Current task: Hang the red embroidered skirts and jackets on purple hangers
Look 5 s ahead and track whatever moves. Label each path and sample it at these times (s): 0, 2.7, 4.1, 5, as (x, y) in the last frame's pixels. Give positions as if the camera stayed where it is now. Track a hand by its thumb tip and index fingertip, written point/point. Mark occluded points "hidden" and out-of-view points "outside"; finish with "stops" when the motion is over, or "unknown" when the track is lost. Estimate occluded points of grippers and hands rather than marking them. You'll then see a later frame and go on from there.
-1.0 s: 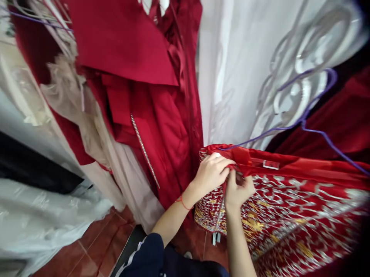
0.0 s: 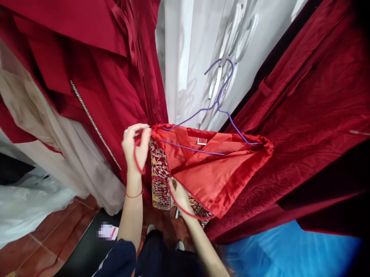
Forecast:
red embroidered skirt: (202, 169) hidden outside outside

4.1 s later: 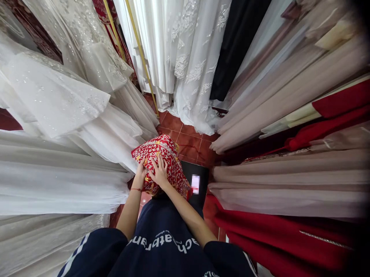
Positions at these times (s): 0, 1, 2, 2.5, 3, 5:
red embroidered skirt: (159, 158) (164, 174) outside hidden hidden hidden
right hand: (150, 170)/(152, 158) (157, 177)/(163, 166) unknown

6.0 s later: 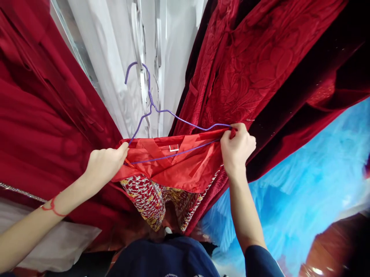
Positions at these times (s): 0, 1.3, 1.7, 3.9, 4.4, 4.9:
red embroidered skirt: (173, 169) (149, 161) (150, 166) (165, 167) (167, 169) (163, 170)
right hand: (231, 131)/(229, 126) (181, 142)/(183, 124) (156, 145)/(160, 140) (136, 172)/(134, 167) (134, 164)/(135, 169) (134, 165)/(135, 169)

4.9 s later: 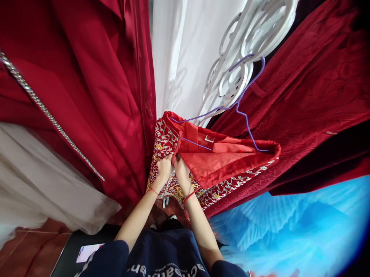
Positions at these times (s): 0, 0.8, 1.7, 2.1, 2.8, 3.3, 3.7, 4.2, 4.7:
red embroidered skirt: (205, 165) (206, 167) (206, 164) (208, 163) (220, 157) (224, 165) (218, 162) stops
right hand: (176, 155)/(174, 159) (178, 154)/(178, 163) (191, 141)/(188, 148) (194, 142)/(191, 148) (207, 164)/(203, 160) (217, 110)/(204, 117) (203, 157)/(200, 166) (191, 153)/(197, 163) (198, 156)/(199, 175)

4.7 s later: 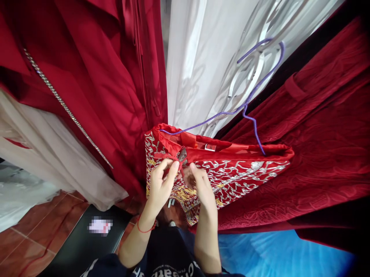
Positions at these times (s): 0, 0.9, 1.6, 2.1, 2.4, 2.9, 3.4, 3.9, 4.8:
red embroidered skirt: (211, 173) (211, 169) (213, 168) (213, 172) (219, 170) (220, 173) (218, 173) (212, 172) (218, 168)
left hand: (177, 163)/(176, 172) (182, 134)/(181, 139) (163, 138)/(166, 137) (192, 163)/(183, 160) (186, 151)/(186, 156) (167, 146)/(169, 149) (159, 136)/(160, 136) (161, 132)/(160, 132) (167, 108)/(162, 114)
right hand: (189, 162)/(188, 183) (211, 141)/(207, 141) (194, 162)/(188, 162) (190, 157)/(180, 154) (191, 152)/(184, 147) (192, 147)/(189, 148) (205, 145)/(201, 142) (219, 149)/(213, 141) (288, 156)/(282, 155)

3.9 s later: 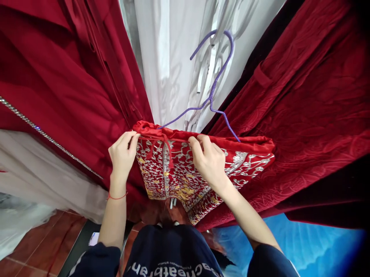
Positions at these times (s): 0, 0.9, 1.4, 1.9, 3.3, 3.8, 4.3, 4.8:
red embroidered skirt: (191, 169) (190, 165) (183, 168) (184, 167) (189, 181) stops
left hand: (137, 136)/(138, 136) (136, 112)/(136, 118) (133, 132)/(129, 132) (134, 120)/(137, 126) outside unknown
right hand: (195, 146)/(189, 139) (257, 144)/(253, 143) (242, 143)/(256, 147) (252, 114)/(262, 134) outside outside unknown

